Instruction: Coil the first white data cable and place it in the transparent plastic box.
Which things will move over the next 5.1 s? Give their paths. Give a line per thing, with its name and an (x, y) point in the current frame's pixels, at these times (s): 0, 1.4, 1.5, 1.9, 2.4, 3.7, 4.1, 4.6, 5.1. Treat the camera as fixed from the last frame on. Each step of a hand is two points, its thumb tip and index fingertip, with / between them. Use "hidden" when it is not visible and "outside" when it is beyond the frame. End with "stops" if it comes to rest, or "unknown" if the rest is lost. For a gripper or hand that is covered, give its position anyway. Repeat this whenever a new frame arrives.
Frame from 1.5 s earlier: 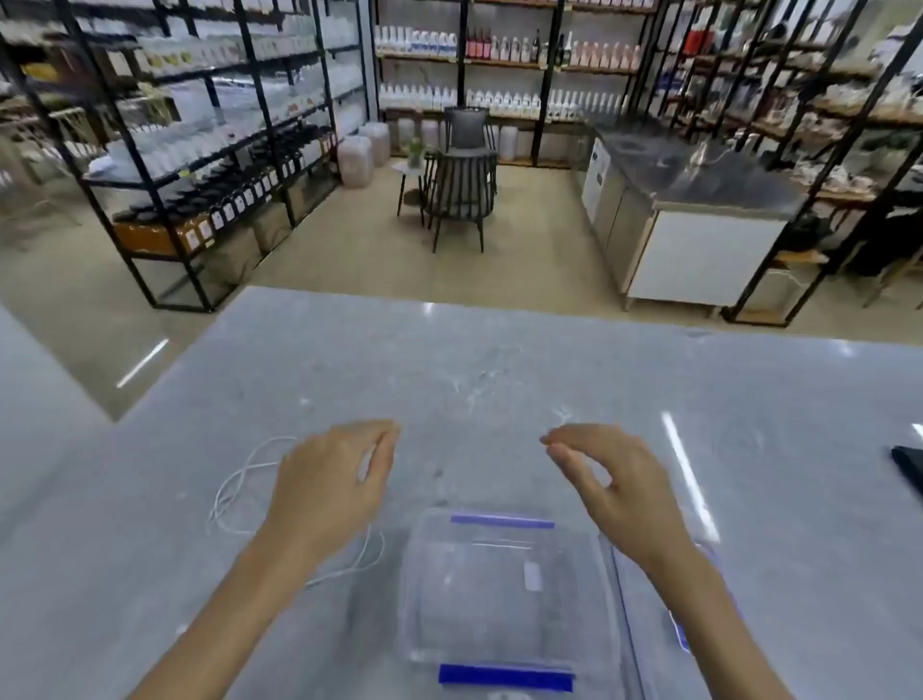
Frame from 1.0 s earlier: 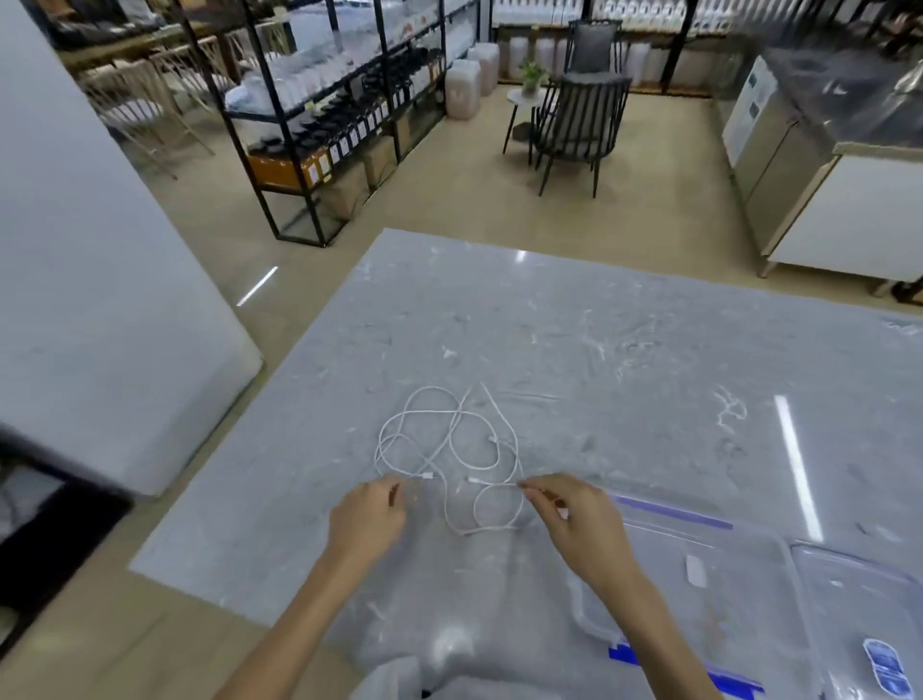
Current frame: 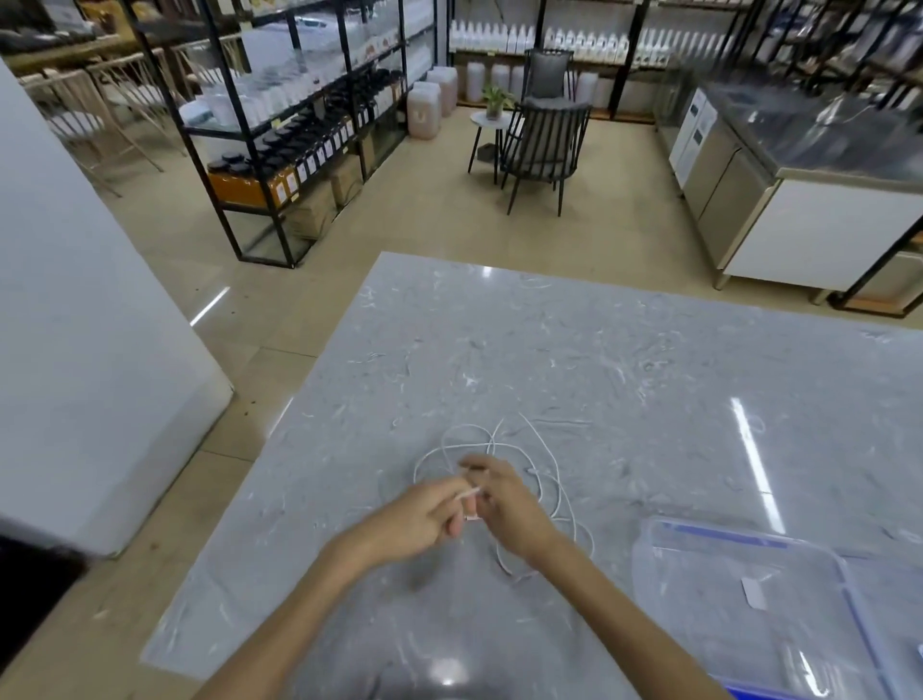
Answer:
long white data cable: (483, 498) (604, 304) (562, 301) (632, 304) (527, 319) (564, 303) (544, 315) (500, 260) (536, 287)
left hand: (458, 498)/(465, 517) (484, 276)/(499, 294) (522, 254)/(531, 283) (613, 228)/(617, 275) (586, 188)/(601, 206) (596, 154)/(675, 292) (564, 197)/(623, 318) (487, 140)/(573, 225) (524, 156)/(631, 248)
right hand: (471, 490)/(458, 481) (697, 259)/(683, 270) (689, 294)/(677, 239) (618, 225)/(584, 228) (532, 344)/(513, 354) (567, 253)/(559, 268) (615, 237)/(604, 249) (500, 382)/(488, 385) (557, 302)/(544, 329)

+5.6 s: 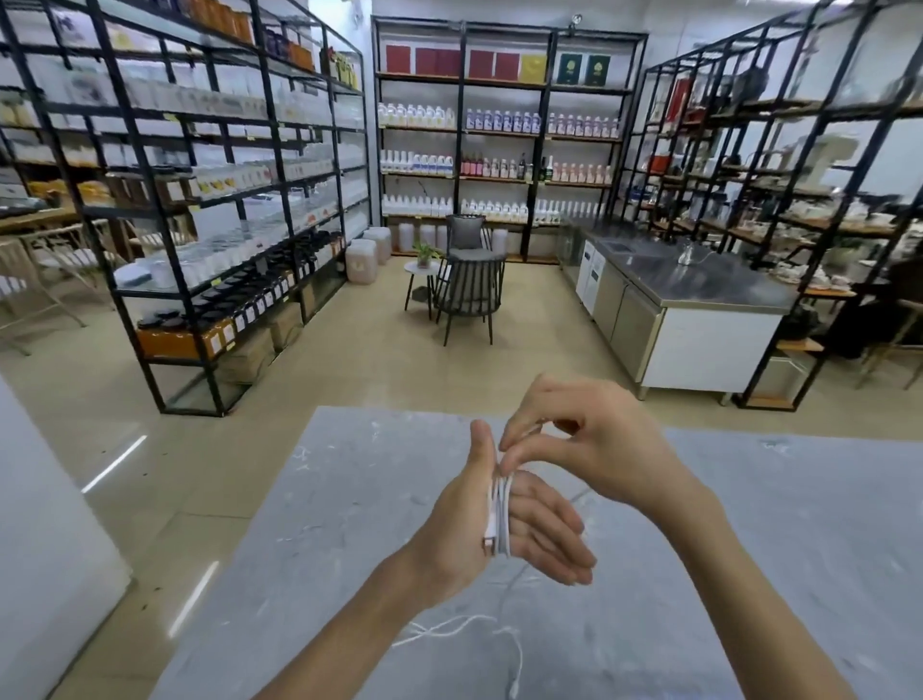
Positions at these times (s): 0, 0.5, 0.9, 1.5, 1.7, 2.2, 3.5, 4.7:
long white data cable: (499, 512) (445, 471) (465, 456) (486, 480) (440, 457) (570, 559) (718, 574) (704, 585)
left hand: (490, 419)/(580, 540) (434, 397)/(512, 470) (438, 374)/(544, 441) (473, 396)/(579, 497) (413, 389)/(503, 442) (576, 472)/(605, 614) (728, 495)/(710, 579) (704, 572)/(683, 537)
right hand: (498, 448)/(506, 449) (457, 540)/(456, 535) (464, 474)/(477, 501) (494, 459)/(492, 466) (448, 566)/(428, 551) (602, 530)/(562, 507) (735, 566)/(730, 566) (709, 560)/(684, 533)

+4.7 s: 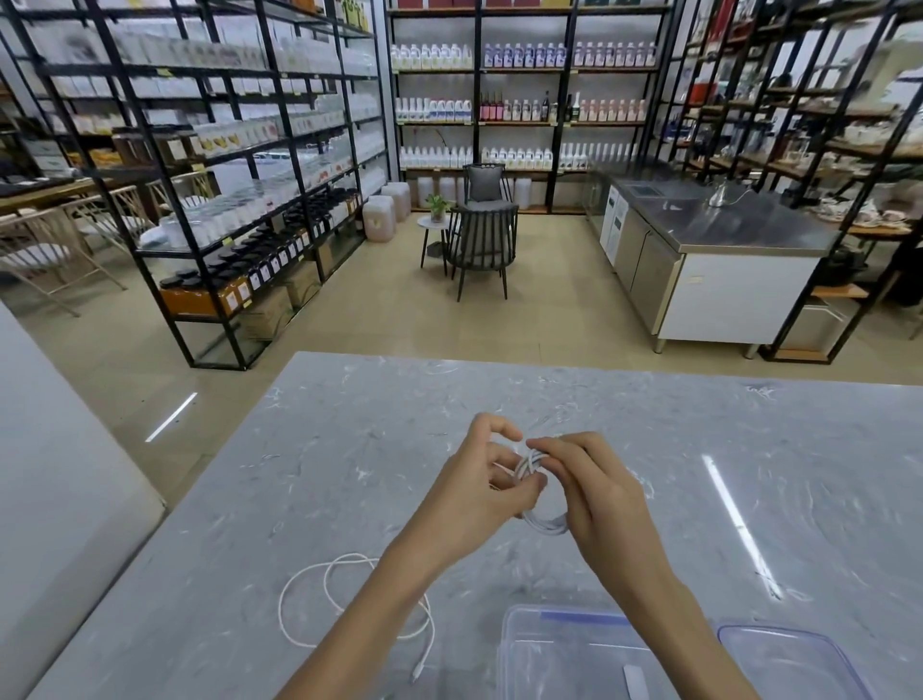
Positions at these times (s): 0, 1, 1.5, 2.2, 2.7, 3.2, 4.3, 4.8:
long white data cable: (542, 491) (552, 468) (537, 457) (532, 485) (506, 496) (537, 498) (516, 516) (531, 561)
left hand: (544, 479)/(529, 447) (516, 478)/(536, 452) (525, 434)/(550, 431) (515, 448)/(530, 464) (491, 465)/(515, 470) (522, 466)/(537, 473) (508, 492)/(513, 456) (494, 579)/(510, 564)
right hand: (554, 469)/(534, 444) (576, 437)/(556, 427) (558, 433)/(537, 420) (530, 485)/(513, 471) (533, 499)/(515, 463) (554, 467)/(544, 461) (538, 498)/(516, 488) (545, 540)/(532, 560)

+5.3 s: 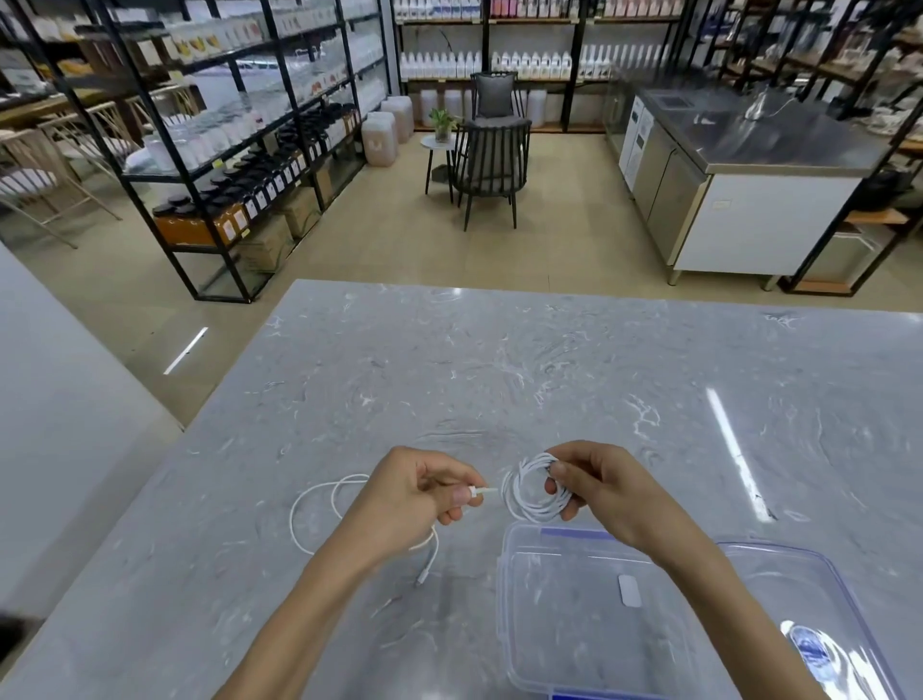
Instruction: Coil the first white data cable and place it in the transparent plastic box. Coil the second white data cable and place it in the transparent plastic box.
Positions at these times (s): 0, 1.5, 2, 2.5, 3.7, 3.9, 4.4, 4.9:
long white data cable: (535, 488) (534, 577) (536, 573) hidden (535, 571) stops
off-white data cable: (339, 508) (339, 508) (339, 508) (353, 529) (386, 548) (411, 524) (561, 286) (535, 310)
left hand: (463, 493)/(483, 486) (510, 572)/(503, 525) (517, 570)/(510, 522) (346, 533)/(355, 564) (377, 462)/(369, 476) (419, 427)/(417, 431) (447, 326)/(466, 314) (412, 317)/(429, 307)
right hand: (557, 465)/(542, 475) (561, 557)/(553, 578) (573, 556)/(548, 566) (464, 530)/(455, 529) (380, 433)/(366, 431) (421, 391)/(410, 388) (497, 386)/(494, 391) (548, 438)/(546, 418)

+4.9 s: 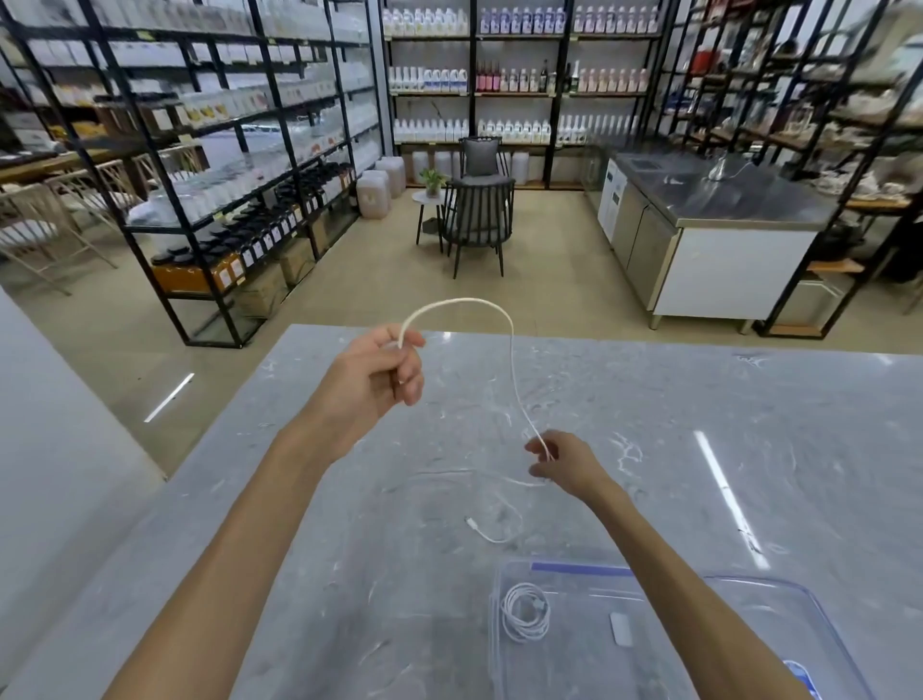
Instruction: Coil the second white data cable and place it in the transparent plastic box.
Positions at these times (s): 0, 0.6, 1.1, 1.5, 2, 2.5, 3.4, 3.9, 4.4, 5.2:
off-white data cable: (511, 346) (507, 425) (541, 388) (498, 384) (499, 407) (566, 447) (516, 349) (528, 392) (513, 394) (514, 390)
left hand: (405, 356)/(421, 347) (436, 402)/(460, 408) (533, 377)/(565, 384) (495, 303)/(511, 299) (516, 339)/(551, 331) (574, 287)/(585, 408) (555, 302)/(588, 318) (548, 317)/(553, 432) (566, 370)/(598, 400) (500, 320)/(526, 422)
right hand: (534, 472)/(532, 454) (621, 436)/(608, 417) (549, 300)/(516, 285) (490, 391)/(469, 400) (483, 435)/(466, 396) (557, 345)/(555, 349) (522, 342)/(515, 367) (544, 366)/(555, 366) (508, 335)/(499, 343) (516, 338)/(516, 360)

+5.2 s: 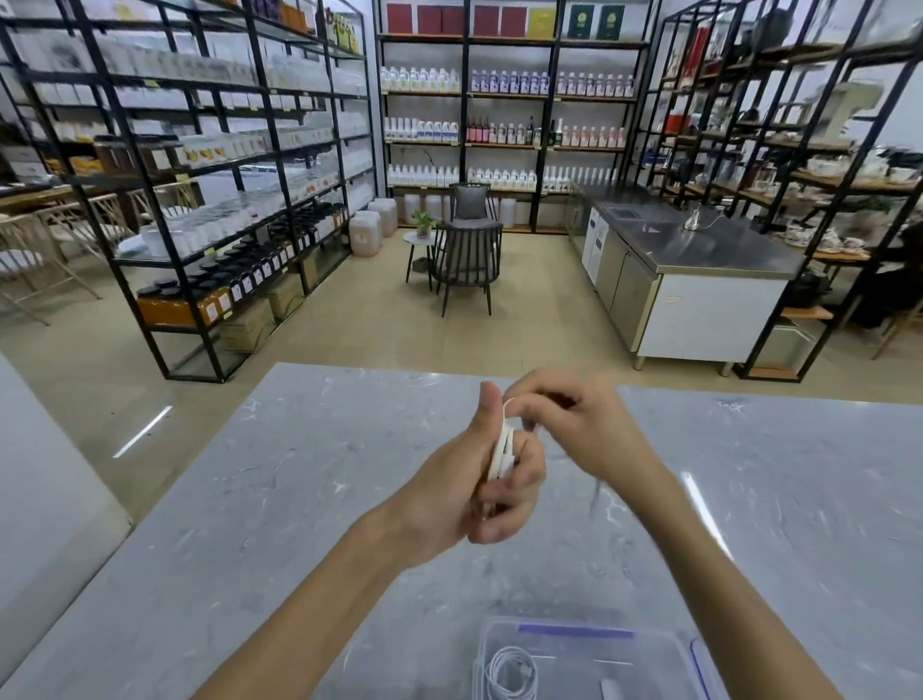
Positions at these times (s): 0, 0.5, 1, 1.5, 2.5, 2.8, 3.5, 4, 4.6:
off-white data cable: (500, 452) (459, 484) (478, 483) (457, 515) (472, 528) (475, 517) (481, 518) (495, 514) (481, 528)
left hand: (488, 381)/(512, 485) (470, 406)/(493, 479) (463, 396)/(503, 501) (453, 442)/(498, 523) (524, 533)/(488, 587) (521, 526)/(487, 567) (520, 520)/(487, 561) (485, 494)/(503, 494) (458, 513)/(482, 504)
right hand: (503, 396)/(503, 418) (459, 529)/(450, 536) (500, 433)/(493, 447) (475, 540)/(451, 540) (498, 518)/(479, 506) (497, 518)/(481, 502) (502, 513)/(479, 510) (515, 496)/(495, 482) (497, 499)/(478, 484)

